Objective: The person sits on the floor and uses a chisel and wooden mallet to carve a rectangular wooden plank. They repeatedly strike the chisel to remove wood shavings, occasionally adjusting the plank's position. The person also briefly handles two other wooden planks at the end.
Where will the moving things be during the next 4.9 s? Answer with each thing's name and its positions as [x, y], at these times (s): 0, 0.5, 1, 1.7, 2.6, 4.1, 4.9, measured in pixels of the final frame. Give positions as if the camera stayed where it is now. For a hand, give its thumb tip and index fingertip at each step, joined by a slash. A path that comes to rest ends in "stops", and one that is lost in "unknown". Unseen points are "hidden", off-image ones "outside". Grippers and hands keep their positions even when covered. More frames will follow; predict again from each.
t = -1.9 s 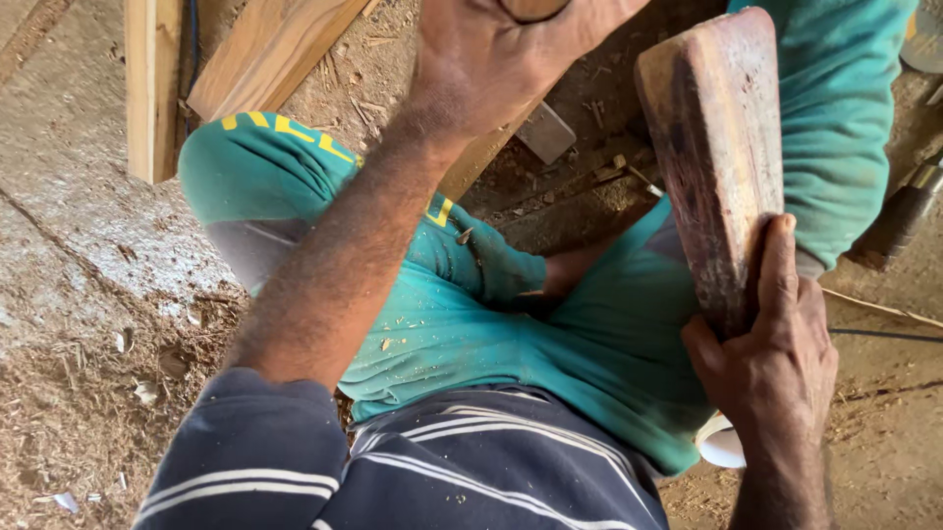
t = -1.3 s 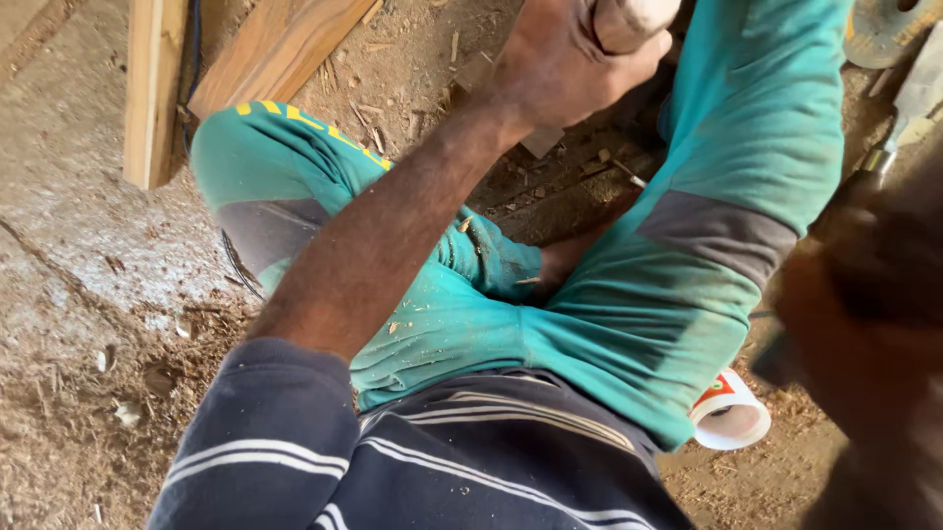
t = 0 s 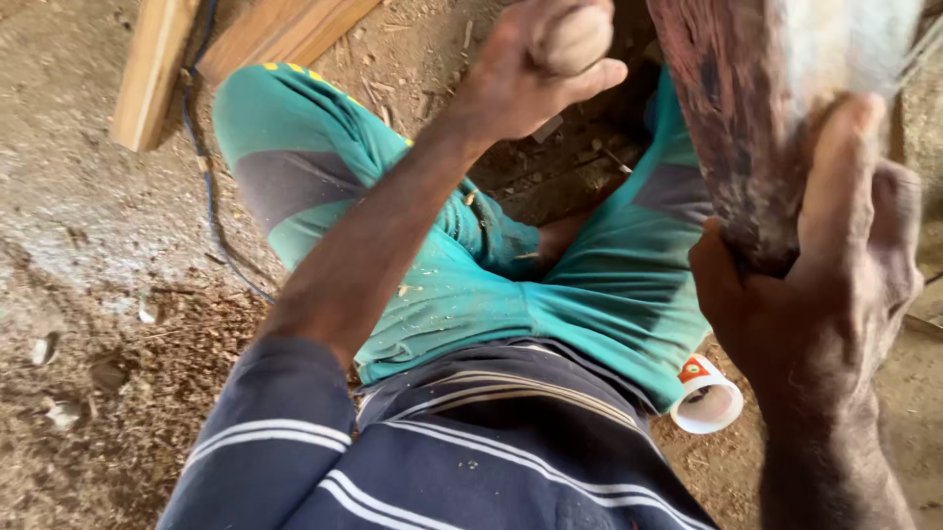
dark wooden mallet: [774, 125] [745, 80] [754, 153] [744, 180] [435, 211] [561, 57] [674, 108]
narrow chisel with worn wooden handle: [572, 40] [632, 6] [567, 26] [435, 68] [484, 114] hidden [503, 117]
left hand: [617, 71]/[612, 16] [657, 11]/[632, 16] [530, 0]/[515, 0] [502, 75]/[477, 56] [507, 154]/[483, 132] [547, 88]/[521, 41] [561, 117]/[530, 102]
right hand: [743, 208]/[858, 89] [738, 187]/[812, 44] [686, 281]/[797, 181] [680, 299]/[830, 175] [580, 352]/[561, 307] [617, 176]/[599, 60] [704, 245]/[771, 132]

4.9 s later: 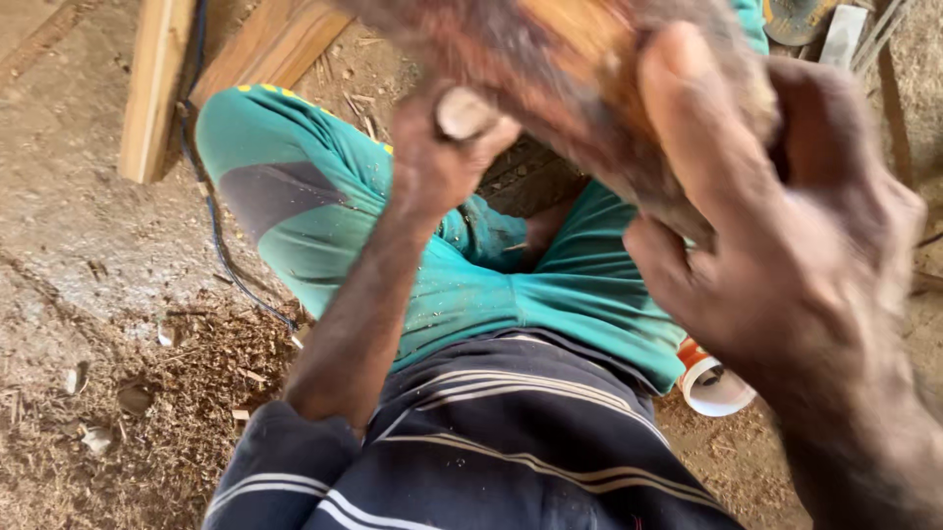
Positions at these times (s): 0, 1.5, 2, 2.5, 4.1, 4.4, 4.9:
dark wooden mallet: [604, 81] [345, 81] [657, 158] [656, 178] [538, 233] [552, 235] [552, 235]
narrow chisel with worn wooden handle: [464, 113] hidden hidden [444, 51] outside [641, 162] [705, 97]
left hand: [521, 108]/[487, 96] [490, 127]/[468, 86] unknown
right hand: [661, 214]/[684, 89] [535, 168]/[473, 95] [619, 265]/[699, 160] [630, 270]/[692, 168] [590, 326]/[590, 254] [645, 224]/[636, 229] [758, 142]/[783, 126]

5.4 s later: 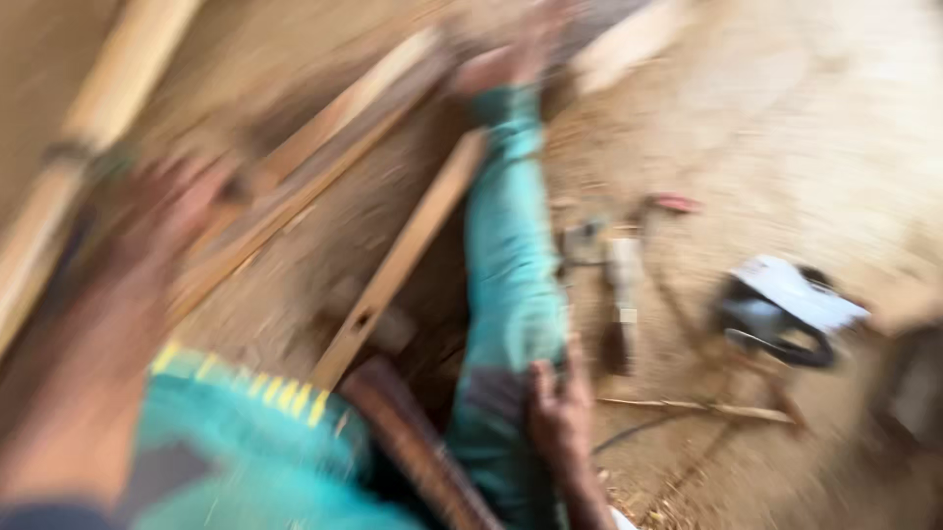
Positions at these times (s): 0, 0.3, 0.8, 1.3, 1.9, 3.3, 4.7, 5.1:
narrow chisel with worn wooden handle: [554, 295] [570, 268] [570, 268] [570, 268] hidden hidden hidden hidden
wide chisel with green neck: [162, 174] [223, 161] [174, 426] outside [187, 375] hidden [361, 349] [308, 304]
left hand: [216, 198]/[225, 155] [274, 200]/[230, 143] [217, 322]/[193, 295] [33, 395]/[89, 325] [353, 324]/[326, 320] [428, 328]/[414, 299] [439, 341]/[437, 319] [410, 303]/[390, 258]
right hand: [542, 369]/[568, 339] [481, 353]/[532, 305] [363, 427]/[364, 398] [406, 423]/[399, 381] [509, 401]/[528, 359] unknown

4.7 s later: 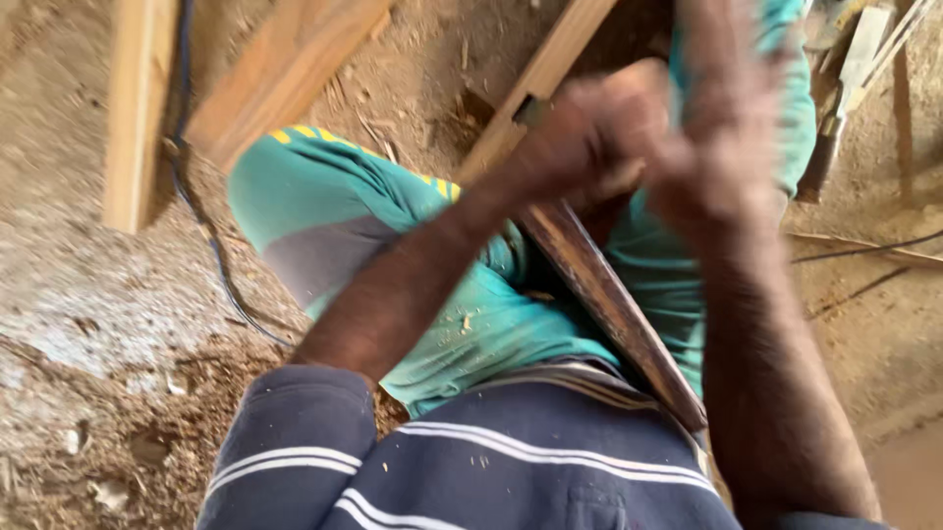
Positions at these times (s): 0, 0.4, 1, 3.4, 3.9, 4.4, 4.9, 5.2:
wide chisel with green neck: [597, 115] [574, 40] hidden [551, 24] [567, 34] [570, 80] [579, 60] [585, 48]
left hand: [637, 128]/[640, 97] [622, 68]/outside [615, 134]/[614, 68] [583, 44]/[572, 18] [631, 48]/[547, 71] [622, 104]/[618, 47] [618, 143]/[617, 106] [630, 90]/[611, 47]
right hand: [649, 105]/[699, 24] [810, 58]/[793, 23] [479, 63]/outside [772, 25]/outside [743, 43]/outside unknown

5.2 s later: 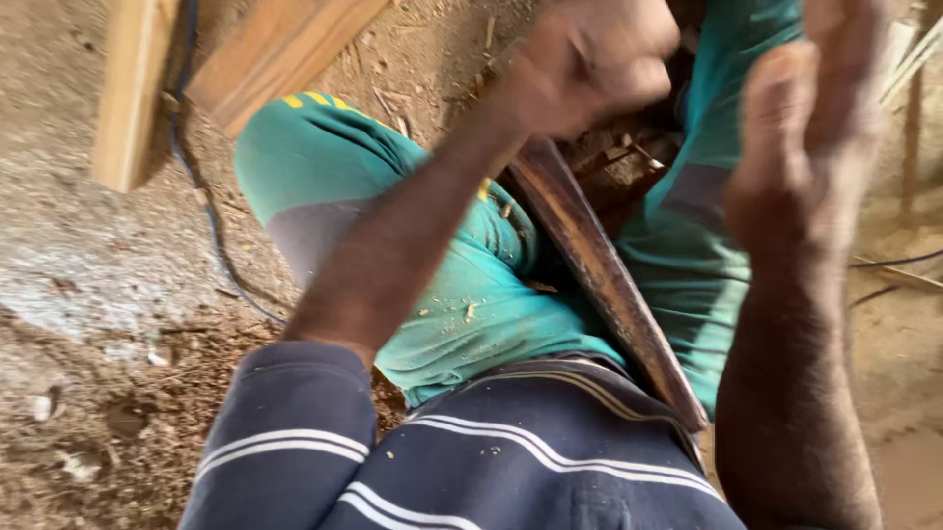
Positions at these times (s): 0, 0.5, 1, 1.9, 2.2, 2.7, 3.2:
dark wooden mallet: [607, 280] [584, 237] [903, 276] [708, 41] [732, 221] [639, 315] [661, 308]
wide chisel with green neck: [619, 37] [643, 14] [637, 41] [615, 127] [609, 150] [588, 162] [801, 150]
left hand: [661, 85]/[646, 38] [680, 69]/outside [671, 88]/[668, 10] [618, 91]/[615, 96] [626, 165]/[640, 133] [600, 196]/[627, 169] [694, 281]/[773, 268]
right hand: [776, 79]/outside [583, 298]/[593, 204] [788, 364]/[798, 243] [657, 238]/[756, 57] [655, 280]/[749, 172] [587, 281]/[599, 221] [817, 125]/[840, 107]

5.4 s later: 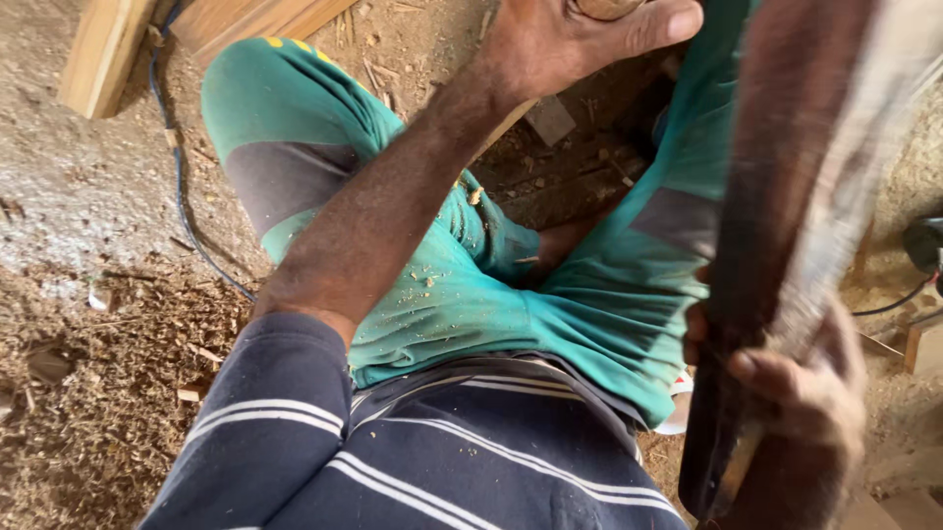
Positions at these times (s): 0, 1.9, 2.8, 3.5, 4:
dark wooden mallet: [788, 221] [791, 210] [537, 151] [766, 193] [752, 188]
narrow chisel with worn wooden handle: [607, 7] [529, 18] hidden hidden [494, 38]
left hand: [687, 36]/[605, 47] [590, 7]/outside [524, 167]/[537, 139] outside outside
right hand: [743, 357]/[743, 279] [691, 290]/[894, 209] [598, 291]/[673, 172] [673, 274]/[794, 215] [679, 268]/[791, 203]

